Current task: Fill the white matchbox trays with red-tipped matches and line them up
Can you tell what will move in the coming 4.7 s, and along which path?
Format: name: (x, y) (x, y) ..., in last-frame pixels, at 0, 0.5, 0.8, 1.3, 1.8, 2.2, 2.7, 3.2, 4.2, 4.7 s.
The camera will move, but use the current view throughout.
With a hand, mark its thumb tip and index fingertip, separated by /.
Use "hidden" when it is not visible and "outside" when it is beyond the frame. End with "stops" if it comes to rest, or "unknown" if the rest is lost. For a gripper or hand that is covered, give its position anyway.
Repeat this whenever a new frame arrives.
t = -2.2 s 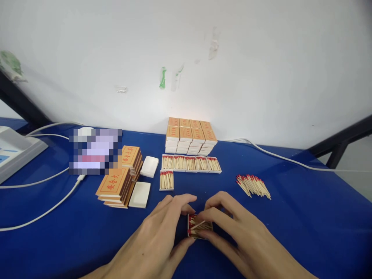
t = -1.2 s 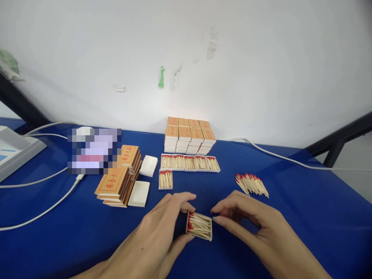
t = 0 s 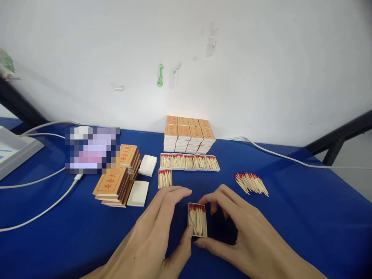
white matchbox tray filled with matches: (198, 220) (199, 213) (191, 193) (181, 181) (179, 179) stops
empty white matchbox tray: (148, 164) (148, 164) (148, 164) (148, 164) (148, 164) (148, 164) (148, 164) (163, 177) (205, 236) (203, 236)
left hand: (182, 222)/(192, 192) (179, 220)/(191, 195) (178, 218)/(185, 220) (180, 225)/(180, 244) (180, 226)/(181, 244) (183, 233)/(183, 252) unknown
right hand: (199, 236)/(198, 208) (201, 226)/(195, 204) (195, 204)/(189, 183) (186, 190)/(182, 172) (184, 188)/(180, 172) (185, 190)/(178, 171) (149, 177)/(150, 172) (173, 186)/(171, 193) (244, 182)/(246, 185) (242, 186)/(242, 193)

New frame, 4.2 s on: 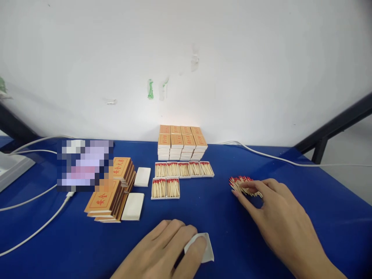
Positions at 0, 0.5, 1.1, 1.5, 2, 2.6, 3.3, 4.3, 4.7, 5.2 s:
red-tipped match: hidden (231, 191) (223, 202) (223, 202) (223, 202) (223, 202) hidden hidden hidden hidden
left hand: (187, 250)/(203, 241) (186, 246)/(203, 237) (189, 247)/(200, 235) (188, 243)/(201, 231) (188, 245)/(200, 235) stops
right hand: (237, 187)/(241, 189) (235, 191)/(236, 198) (229, 192)/(231, 197) (234, 190)/(237, 197) (235, 187)/(236, 190) (229, 189)/(229, 192) (223, 192)/(226, 200) (223, 196)/(226, 203) (233, 182)/(232, 186) (224, 193)/(227, 198)

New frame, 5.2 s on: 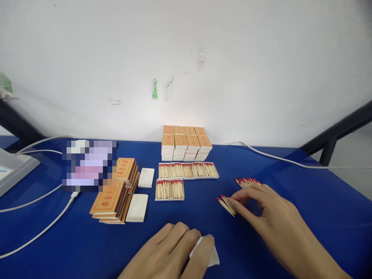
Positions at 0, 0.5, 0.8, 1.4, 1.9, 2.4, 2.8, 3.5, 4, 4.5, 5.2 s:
empty white matchbox tray: (206, 252) (206, 251) (206, 252) (205, 252) (206, 252) (205, 252) (206, 252) (206, 253) (206, 252) (207, 253) (218, 229)
left hand: (197, 250)/(209, 239) (197, 250)/(209, 237) (198, 252)/(208, 239) (197, 252)/(209, 241) (194, 252)/(208, 240) (196, 253)/(209, 241) (193, 252)/(206, 239) (192, 254)/(207, 241) (191, 253)/(206, 237) (190, 249)/(211, 240) (213, 234)/(218, 217)
right hand: (231, 195)/(233, 200) (239, 186)/(242, 194) (241, 191)/(244, 200) (224, 198)/(231, 208) (239, 191)/(242, 198) (246, 186)/(245, 190) (249, 185)/(250, 193) (240, 194)/(242, 203) (253, 191)/(255, 195) (248, 199)/(247, 205) (244, 200)/(242, 208)

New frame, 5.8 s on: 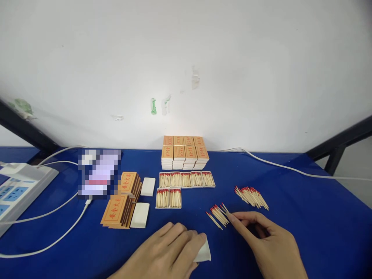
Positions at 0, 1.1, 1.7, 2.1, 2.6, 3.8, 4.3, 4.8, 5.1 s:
left hand: (194, 253)/(202, 238) (191, 256)/(202, 236) (191, 257)/(203, 236) (192, 258)/(204, 236) (192, 261)/(204, 238) (192, 259)/(203, 238) (192, 258)/(204, 236) (192, 259)/(204, 236) (193, 261)/(204, 237)
right hand: (230, 214)/(234, 217) (241, 200)/(240, 202) (237, 191)/(240, 197) (236, 198)/(235, 206) (224, 203)/(228, 212) (226, 198)/(229, 206) (246, 198)/(245, 196) (242, 198)/(243, 206) (247, 199)/(248, 207)

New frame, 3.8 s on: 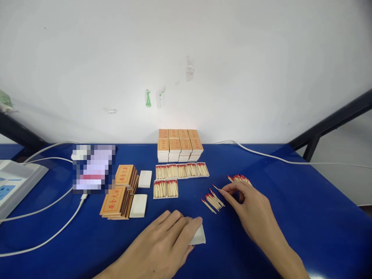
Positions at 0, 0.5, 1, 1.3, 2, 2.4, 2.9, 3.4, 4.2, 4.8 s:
right hand: (219, 185)/(222, 193) (238, 184)/(236, 183) (234, 184)/(234, 192) (238, 184)/(238, 192) (218, 199)/(218, 209) (218, 197)/(218, 207) (229, 187)/(230, 190) (225, 190)/(223, 194) (235, 182)/(235, 191) (217, 192)/(219, 194)

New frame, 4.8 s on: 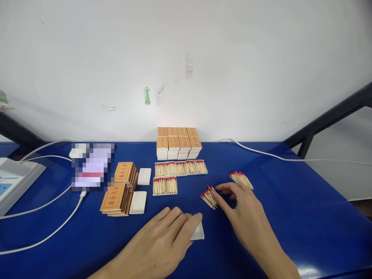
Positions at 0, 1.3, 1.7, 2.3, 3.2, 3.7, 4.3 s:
empty white matchbox tray: (194, 229) (195, 229) (194, 231) (194, 231) (191, 222) stops
right hand: (216, 188)/(217, 190) (218, 189)/(219, 200) (216, 191)/(218, 202) (207, 199)/(212, 194) (216, 197)/(216, 191) (232, 177)/(231, 182) (210, 197)/(214, 190)

